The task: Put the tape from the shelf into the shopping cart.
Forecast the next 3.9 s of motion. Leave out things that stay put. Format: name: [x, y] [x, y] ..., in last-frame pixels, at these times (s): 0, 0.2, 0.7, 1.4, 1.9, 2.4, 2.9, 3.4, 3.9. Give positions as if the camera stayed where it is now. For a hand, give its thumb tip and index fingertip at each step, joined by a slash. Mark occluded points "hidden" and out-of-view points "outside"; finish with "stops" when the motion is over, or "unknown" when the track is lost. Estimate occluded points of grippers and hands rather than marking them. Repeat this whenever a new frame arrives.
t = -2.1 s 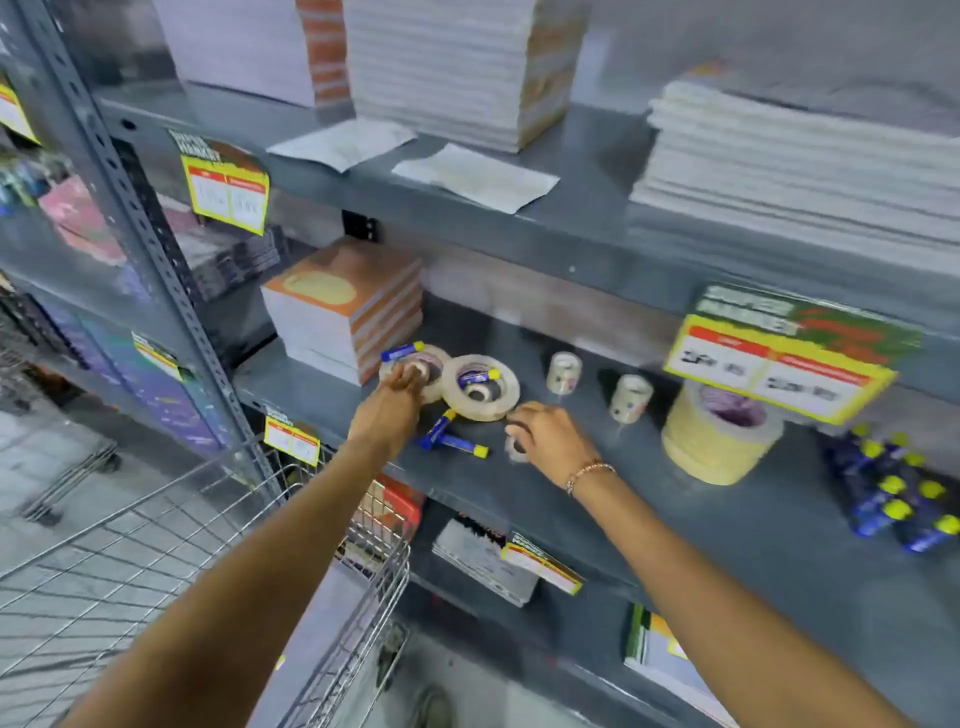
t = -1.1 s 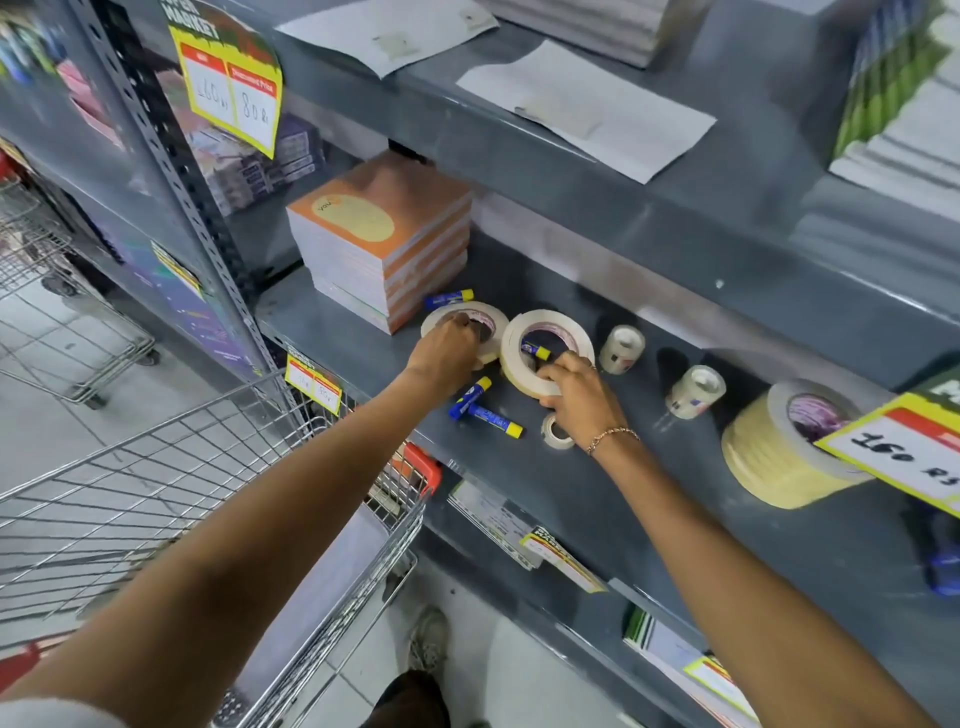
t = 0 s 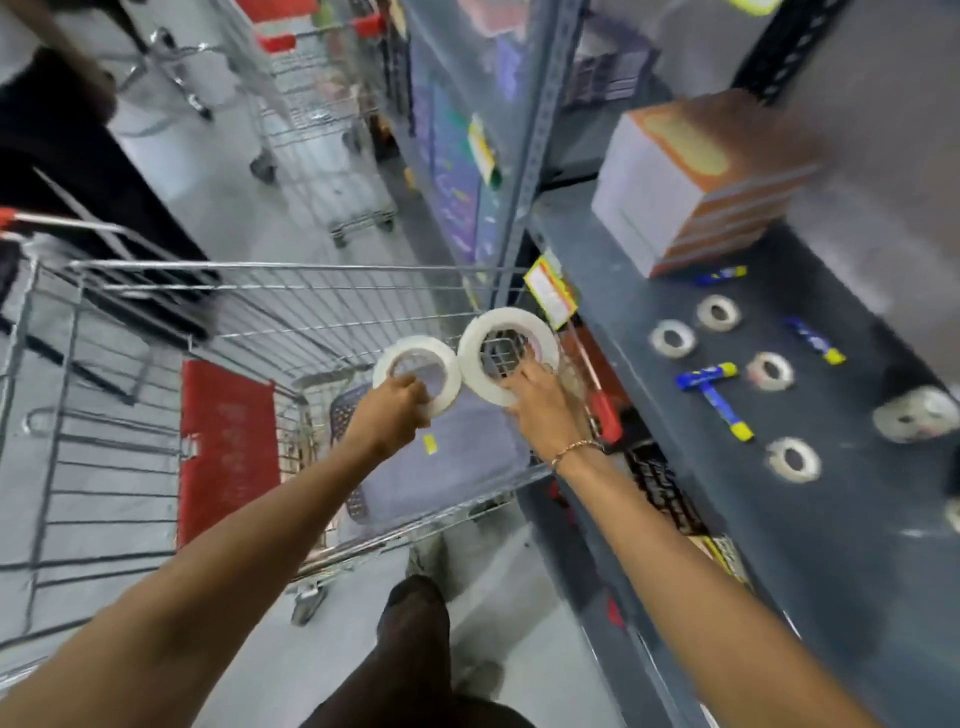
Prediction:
large masking tape roll: [417, 375] [408, 407] stops
large masking tape roll: [509, 356] [472, 372] [465, 396] stops
small white tape roll: [672, 338] [672, 338] [672, 338] [672, 338] [672, 337] [627, 308] [527, 408] [465, 469] [466, 473]
small white tape roll: [770, 371] [770, 371] [770, 371] [770, 371] [764, 371] [682, 317] [492, 440] [492, 465] [492, 463]
left hand: [421, 420]/[421, 401] [416, 441]/[411, 431] [409, 440]/[408, 432] [493, 352]/[494, 346] [682, 353]/[679, 308] [643, 325]/[637, 280] [449, 457]/[460, 438] [463, 460]/[458, 458] [499, 360]/[491, 378]
right hand: [523, 411]/[506, 392] [483, 400]/[470, 388] [481, 411]/[474, 411] [503, 369]/[501, 359] [775, 385]/[778, 358] [660, 315]/[677, 290] [487, 441]/[486, 428] [493, 452]/[486, 433] [512, 396]/[505, 390]

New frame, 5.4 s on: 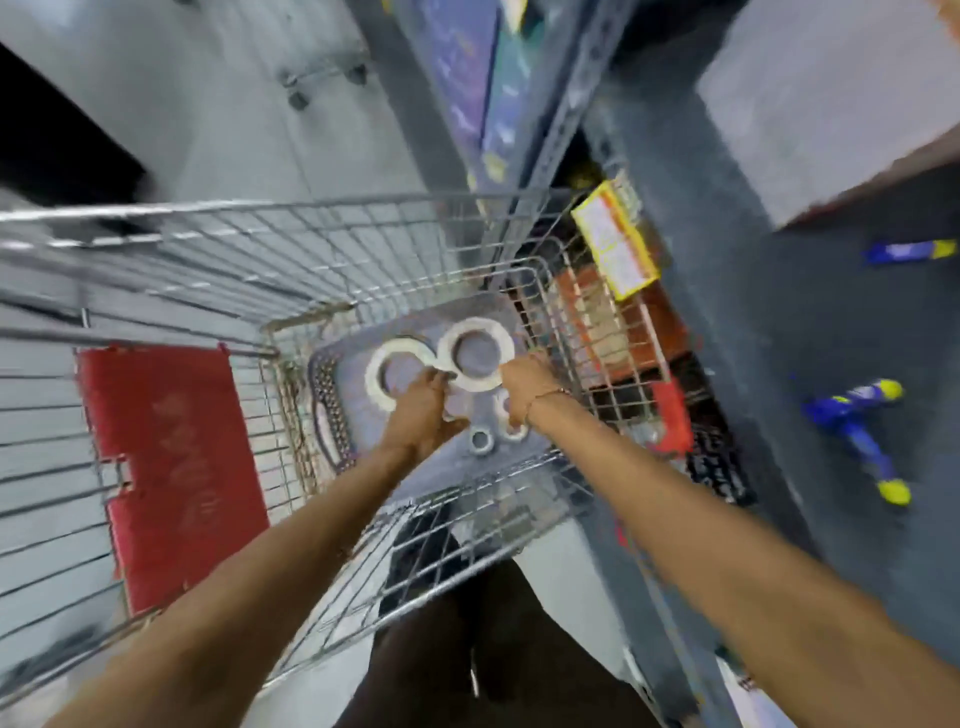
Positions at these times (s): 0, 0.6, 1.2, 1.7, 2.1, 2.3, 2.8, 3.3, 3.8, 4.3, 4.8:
small white tape roll: [450, 408] [483, 439] stops
small white tape roll: [507, 404] [503, 432] [506, 430] stops
blue glue stick with yellow cap: [855, 399] [855, 399] [855, 399] [878, 399] [850, 363] [718, 312] [374, 414] [380, 465] hidden hidden hidden
blue glue stick with yellow cap: [874, 461] [874, 461] [874, 461] [872, 454] [880, 436] [792, 351] [426, 409] [383, 463] hidden hidden hidden
blue glue stick with yellow cap: [910, 251] [910, 251] [910, 251] [910, 251] [910, 251] [910, 251] hidden hidden hidden outside [937, 264]
left hand: [467, 424]/[452, 384] [494, 458]/[475, 427] [589, 311]/[578, 346] [913, 395]/[868, 357] [864, 364]/[812, 362] [720, 310]/[707, 315] [378, 410]/[367, 428] [370, 462]/[367, 462] [464, 353]/[456, 379] outside [916, 258]/[894, 242]
right hand: [508, 397]/[510, 389] [506, 412]/[504, 406] [583, 392]/[573, 384] [915, 462]/[869, 513] [905, 429]/[859, 450] [792, 359]/[824, 367] [435, 406]/[427, 402] [386, 459]/[394, 467] [460, 403]/[449, 412] outside outside

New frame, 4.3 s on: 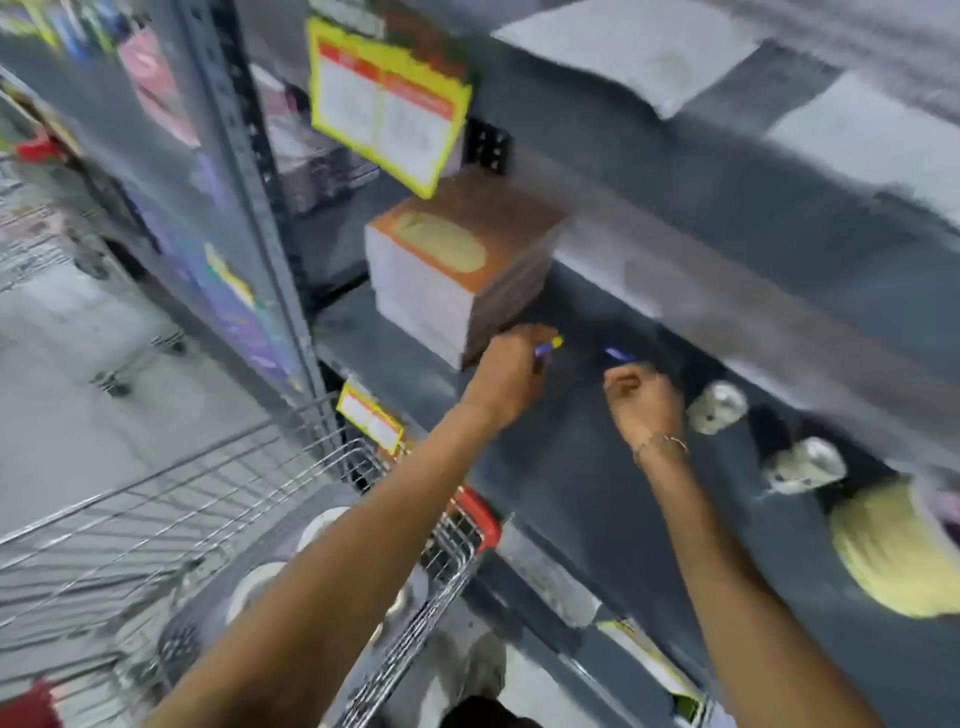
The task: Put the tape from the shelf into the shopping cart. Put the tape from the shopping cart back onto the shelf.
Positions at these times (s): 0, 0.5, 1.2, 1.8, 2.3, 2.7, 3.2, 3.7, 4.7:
large masking tape roll: [258, 593] [258, 593] [258, 593] [258, 593] [264, 597] [250, 584] [522, 590] [783, 593] outside
large masking tape roll: [326, 531] [326, 531] [326, 531] [326, 531] [337, 540] [339, 525] [648, 616] [944, 713] outside
blue glue stick with yellow cap: [546, 347] [549, 352] [262, 633] hidden hidden hidden [245, 719] stops
blue glue stick with yellow cap: [621, 356] [621, 360] [311, 607] hidden hidden hidden [278, 692] stops
left hand: [537, 356]/[548, 342] [542, 352]/[532, 346] [259, 634]/[252, 649] [252, 683]/[245, 691] [282, 625]/[290, 596] [294, 629]/[285, 589] [543, 655]/[541, 582] [780, 660]/[797, 602] [792, 585]/[739, 508]
right hand: [614, 387]/[600, 383] [609, 350]/[605, 366] [297, 611]/[310, 607] [312, 651]/[322, 646] [353, 566]/[342, 550] [340, 568]/[331, 540] [625, 714]/[620, 656] outside/[901, 708] outside/[913, 691]

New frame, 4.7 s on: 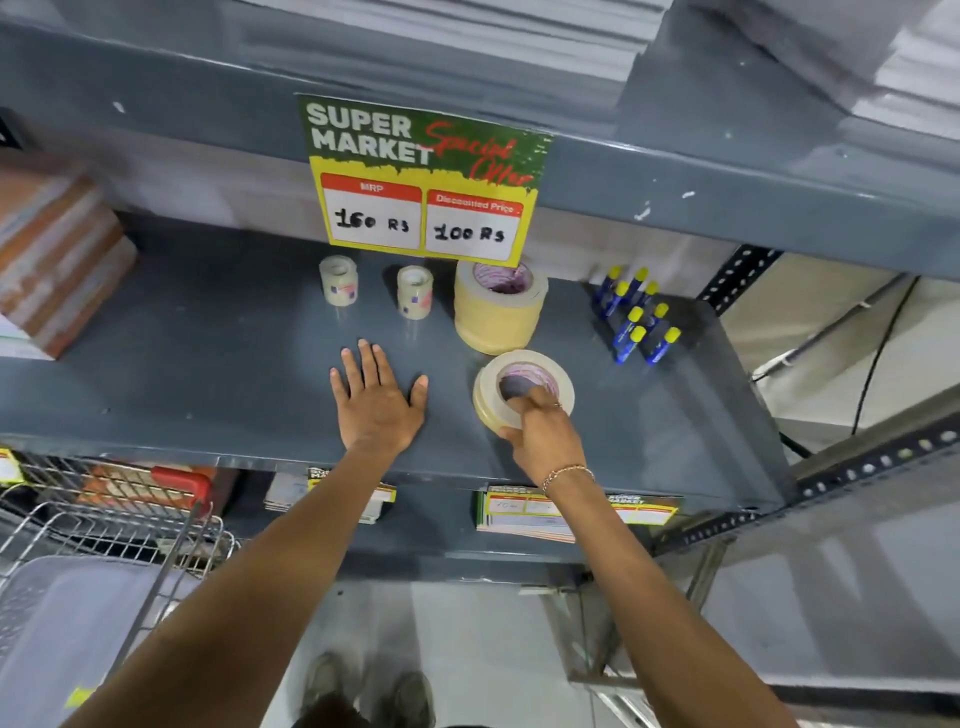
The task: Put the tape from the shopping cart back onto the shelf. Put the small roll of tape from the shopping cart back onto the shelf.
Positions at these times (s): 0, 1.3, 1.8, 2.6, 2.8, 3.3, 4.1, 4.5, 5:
large masking tape roll: [514, 404] [499, 276] hidden hidden hidden hidden hidden [516, 283] [516, 283]
large masking tape roll: [526, 389] [510, 253] hidden hidden hidden hidden hidden [529, 267] [529, 267]
small white tape roll: hidden hidden hidden hidden hidden hidden [20, 658] [119, 399] [314, 374]
small white tape roll: hidden hidden hidden hidden hidden [134, 639] [61, 632] [162, 434] [377, 383]
small white tape roll: hidden hidden hidden hidden hidden hidden [9, 652] [111, 391] [316, 364]
small white tape roll: hidden hidden hidden hidden hidden [129, 636] [53, 632] [140, 433] [375, 373]
left hand: [420, 376]/[374, 346] [423, 376]/[376, 344] [394, 366]/[367, 340] [153, 663]/[125, 643] [171, 640]/[136, 635] [80, 670]/[48, 669] [12, 662]/outside [115, 426]/[85, 363] [323, 356]/[299, 320]
right hand: [509, 430]/[508, 395] [492, 300]/[498, 266] [436, 266]/[445, 243] [115, 632]/[129, 615] [123, 628]/[138, 616] [126, 625]/[120, 608] [63, 631]/[79, 601] [151, 451]/[160, 413] [368, 399]/[379, 350]

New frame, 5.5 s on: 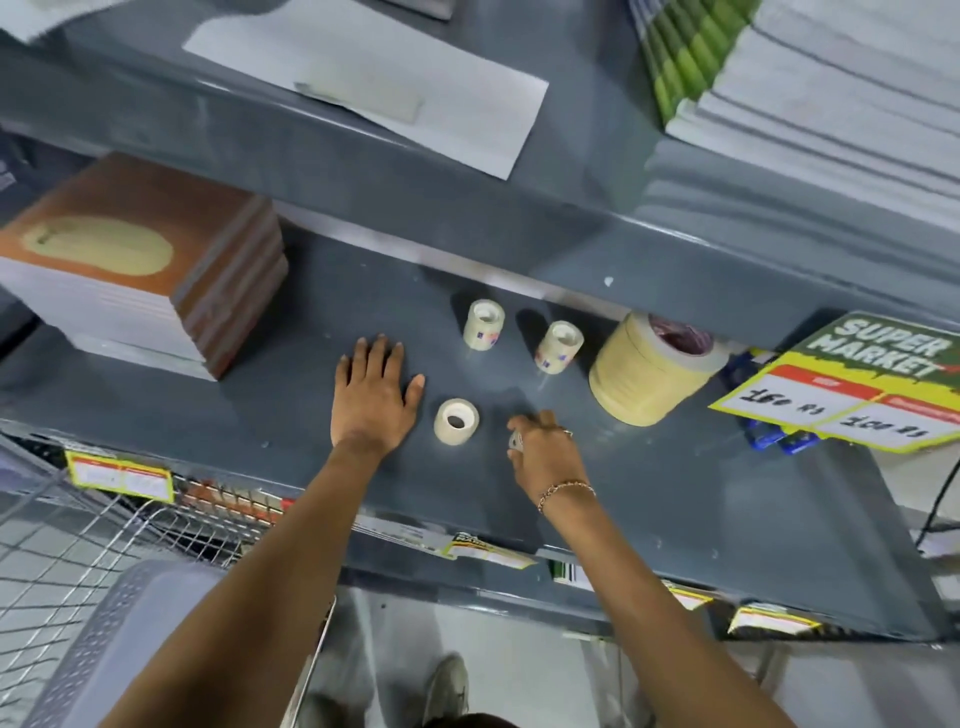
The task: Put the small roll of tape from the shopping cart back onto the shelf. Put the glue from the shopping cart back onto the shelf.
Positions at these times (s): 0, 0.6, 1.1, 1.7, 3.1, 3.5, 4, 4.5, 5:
small white tape roll: [454, 428] [454, 428] [454, 428] [441, 430] hidden [489, 310] stops
small white tape roll: [516, 444] [564, 333] stops
small white tape roll: [458, 417] [458, 417] [458, 417] [444, 419] hidden [494, 302] stops
small white tape roll: [516, 435] [569, 322] stops
blue glue stick with yellow cap: outside outside outside outside outside outside outside outside [102, 624]
blue glue stick with yellow cap: outside outside outside outside outside outside outside outside [160, 592]
left hand: [417, 378]/[395, 345] [424, 383]/[395, 340] [426, 381]/[394, 342] [424, 380]/[395, 340] [426, 380]/[398, 342] [26, 560]/[55, 558] outside outside [153, 611]/[137, 601]
right hand: [516, 446]/[510, 420] [559, 337]/[557, 322] [560, 336]/[557, 327] [435, 438]/[429, 387] [445, 324]/[458, 291] [244, 500]/[218, 495] outside outside [177, 607]/[172, 594]

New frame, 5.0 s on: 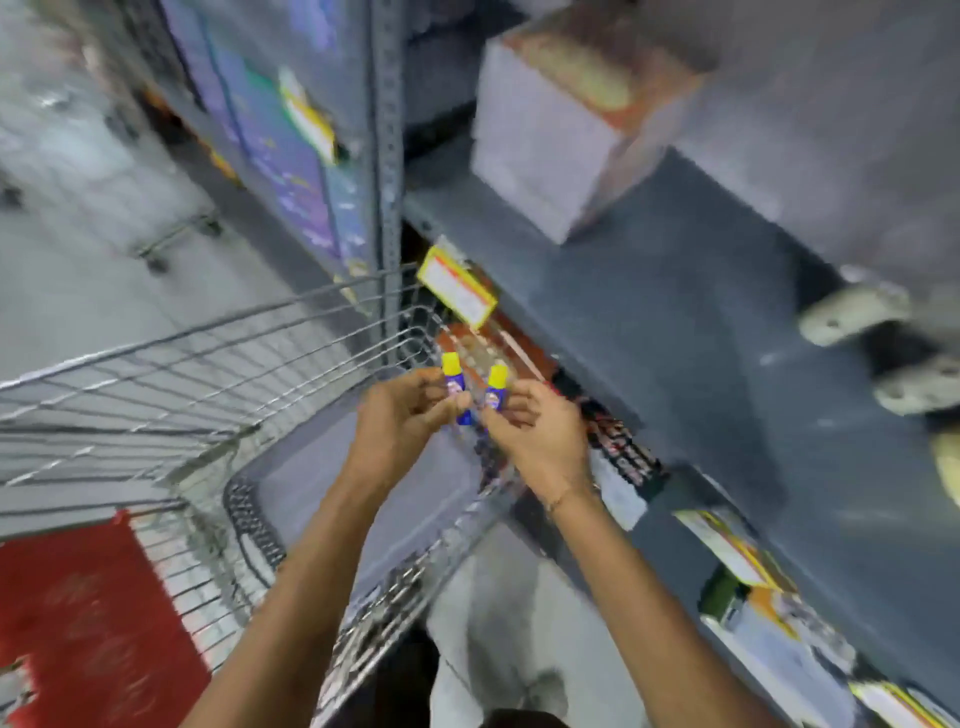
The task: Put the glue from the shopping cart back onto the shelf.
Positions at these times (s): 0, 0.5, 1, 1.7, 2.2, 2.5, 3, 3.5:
blue glue stick with yellow cap: [323, 561] [323, 561] [323, 561] [323, 561] [323, 561] [323, 561] [327, 543] [370, 458]
blue glue stick with yellow cap: [456, 387] outside outside outside hidden hidden hidden hidden
blue glue stick with yellow cap: [317, 566] [317, 566] [317, 566] [317, 566] [317, 566] [325, 540] [339, 490] [355, 433]
blue glue stick with yellow cap: [494, 390] outside outside outside hidden hidden hidden hidden
left hand: [465, 403]/[466, 387] outside outside outside [337, 459]/[335, 474] [305, 565]/[296, 562] [312, 556]/[304, 547] [364, 445]/[353, 437]
right hand: [479, 412]/[486, 399] outside outside outside [434, 453]/[433, 454] [328, 531]/[335, 519] [336, 551]/[343, 537] [365, 457]/[389, 463]

